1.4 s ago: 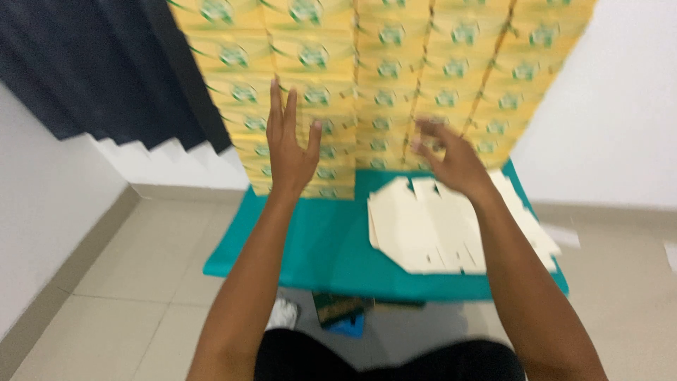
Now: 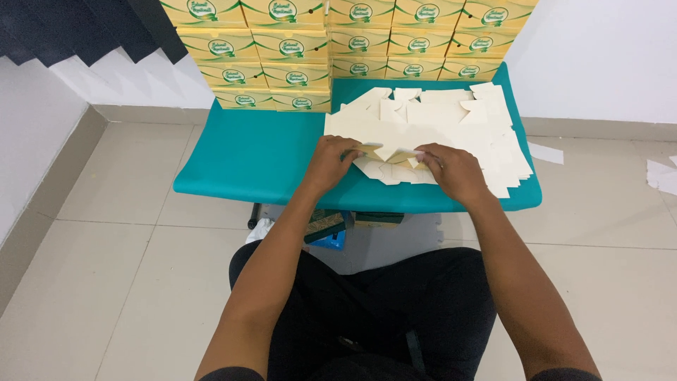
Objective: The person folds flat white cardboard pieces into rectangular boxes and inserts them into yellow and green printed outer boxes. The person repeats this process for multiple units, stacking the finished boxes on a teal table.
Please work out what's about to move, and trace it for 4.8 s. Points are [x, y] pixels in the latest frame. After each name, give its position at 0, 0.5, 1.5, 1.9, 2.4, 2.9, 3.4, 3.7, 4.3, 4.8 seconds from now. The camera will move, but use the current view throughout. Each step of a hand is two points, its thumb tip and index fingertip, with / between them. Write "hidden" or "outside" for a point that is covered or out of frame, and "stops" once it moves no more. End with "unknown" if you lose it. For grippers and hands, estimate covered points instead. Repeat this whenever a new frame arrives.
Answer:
yellow and green snack box with white inside: [407, 132] [398, 135] [421, 133] [421, 133] [417, 126] [429, 128] [443, 115] [443, 125] [446, 161] [413, 148]
left hand: [360, 151]/[360, 148] [348, 159]/[352, 156] [399, 151]/[402, 148] [400, 152]/[403, 148] [404, 157]/[407, 153] [406, 153]/[412, 150] [414, 179]/[431, 124] [413, 165]/[428, 146] [387, 155]/[389, 149] [361, 154]/[355, 151]
right hand: [423, 155]/[418, 150] [435, 152]/[431, 147] [418, 148]/[411, 154] [474, 190]/[455, 175] [435, 147]/[438, 149] [444, 157]/[443, 158] [425, 164]/[430, 128] [462, 173]/[457, 159] [405, 203]/[409, 152] [402, 200]/[398, 182]

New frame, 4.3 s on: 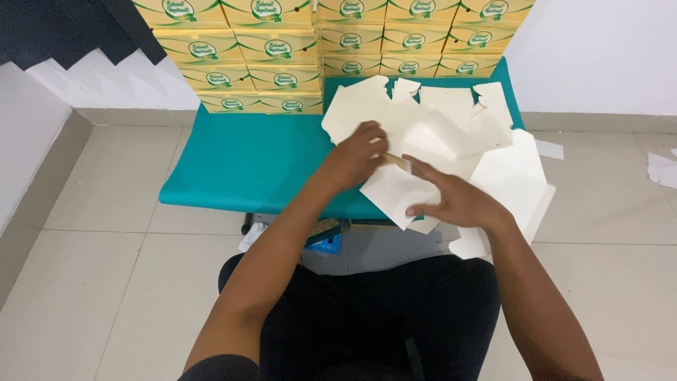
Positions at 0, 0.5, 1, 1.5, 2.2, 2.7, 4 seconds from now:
yellow and green snack box with white inside: [444, 164] [410, 150] [405, 136] [403, 137] [400, 136] [399, 136] [396, 129]
left hand: [383, 158]/[385, 152] [355, 158]/[349, 155] [354, 162]/[353, 161] [357, 165]/[357, 162] [360, 157]/[354, 160] [361, 151]/[359, 155] [375, 166]/[379, 161]
right hand: [403, 212]/[405, 157] [399, 206]/[395, 187] [416, 177]/[409, 174] [409, 160]/[403, 157] [394, 161]/[391, 164] [400, 156]/[395, 159] [399, 154]/[398, 151]

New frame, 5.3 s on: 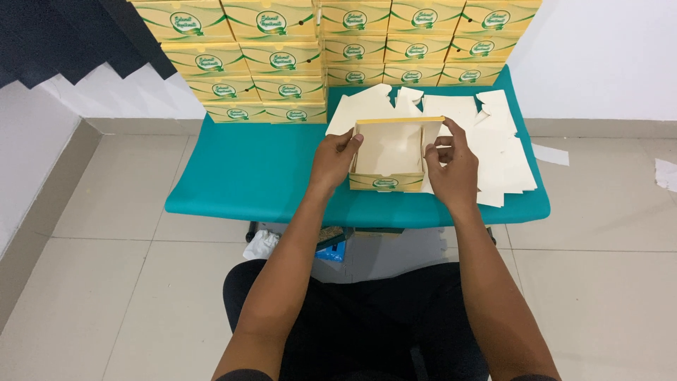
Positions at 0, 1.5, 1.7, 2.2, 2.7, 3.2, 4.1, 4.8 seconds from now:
yellow and green snack box with white inside: [388, 157] [382, 149] [382, 150] [388, 148] [395, 182] [357, 207] [368, 175] [354, 88]
stack of flat white cardboard blanks: [444, 146] [444, 146] [444, 146] [437, 146] [443, 174] [404, 183] [394, 201] [383, 185]
left hand: [360, 137]/[355, 133] [361, 167]/[350, 144] [360, 161]/[343, 143] [343, 123]/[318, 125] [340, 146]/[329, 147] [305, 169]/[288, 148] [315, 162]/[297, 143] [314, 164]/[298, 150]
right hand: [433, 149]/[447, 121] [405, 176]/[401, 156] [431, 162]/[435, 136] [488, 152]/[523, 137] [503, 170]/[502, 169] [459, 174]/[479, 158] [387, 215]/[373, 147] [373, 121]/[375, 74]

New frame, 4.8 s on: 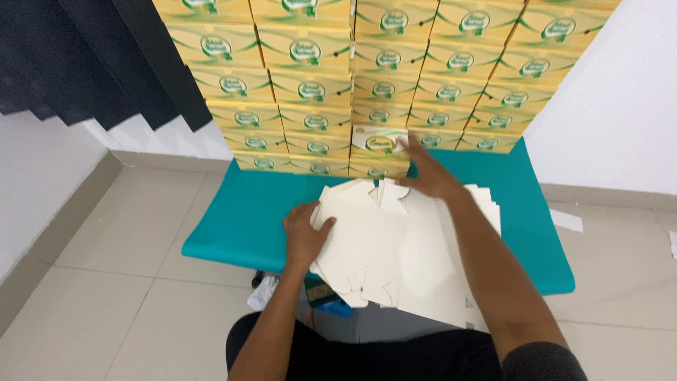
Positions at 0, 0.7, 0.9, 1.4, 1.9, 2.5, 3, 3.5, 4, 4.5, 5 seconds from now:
stack of flat white cardboard blanks: [402, 246] [408, 251] [406, 252] [407, 251] [403, 250] [409, 249] [446, 197] [443, 204] [437, 194] [448, 199] [420, 246]
left hand: [332, 217]/[317, 202] [331, 223]/[312, 205] [327, 228]/[313, 208] [376, 314]/[393, 264] [381, 333]/[393, 255] [345, 222]/[322, 206] [339, 188]/[316, 167] [347, 201]/[326, 182] [353, 192]/[346, 193] [348, 193]/[348, 201] [328, 207]/[322, 208]
right hand: [393, 181]/[397, 138] [479, 249]/[492, 229] [475, 252]/[485, 232] [424, 201]/[417, 188] [419, 193]/[423, 176] [457, 236]/[489, 229] [519, 192]/[537, 180] [498, 211]/[512, 196] [481, 208]/[479, 214] [481, 206]/[482, 228] [473, 231]/[504, 224]

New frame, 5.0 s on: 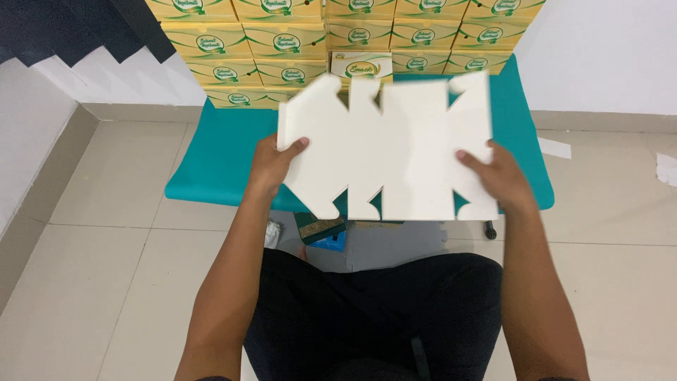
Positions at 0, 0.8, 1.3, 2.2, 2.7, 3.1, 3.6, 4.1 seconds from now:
stack of flat white cardboard blanks: [389, 148] [386, 209] stops
left hand: [308, 137]/[303, 139] [365, 216]/[368, 198] [361, 169]/[365, 169] [402, 168]/[409, 164] [392, 180]/[400, 154] [346, 189]/[350, 184] [379, 172]/[377, 173] [376, 169]/[376, 171]
right hand: [458, 152]/[490, 145] [447, 209]/[436, 190] [461, 205]/[451, 190] [446, 164]/[441, 160] [417, 171]/[411, 164] [432, 165]/[424, 159] [406, 174]/[397, 170] [408, 175]/[401, 168]

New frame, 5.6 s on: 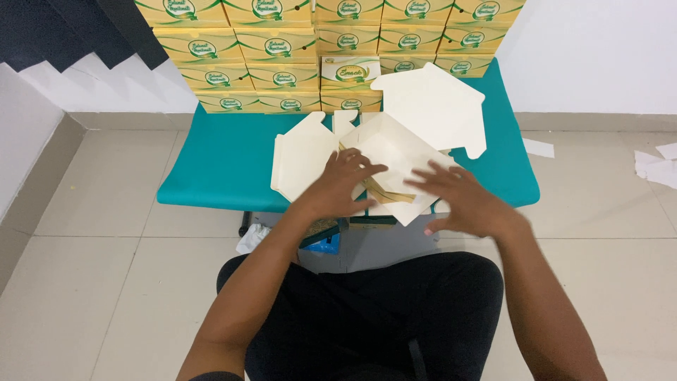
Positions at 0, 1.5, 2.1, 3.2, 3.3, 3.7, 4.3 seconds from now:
yellow and green snack box with white inside: [397, 153] [376, 138] [376, 140] [378, 139] [377, 141] [382, 150] [382, 153]
left hand: [376, 204]/[385, 168] [356, 165]/[352, 160] [365, 173]/[366, 168] [384, 176]/[382, 170] [382, 171]/[378, 157] [355, 115]/[335, 102] [347, 128]/[345, 122]
right hand: [424, 238]/[406, 183] [392, 162]/[390, 167] [446, 181]/[413, 175] [399, 167]/[390, 166] [409, 171]/[400, 170] [443, 124]/[461, 99] [428, 126]/[426, 111]

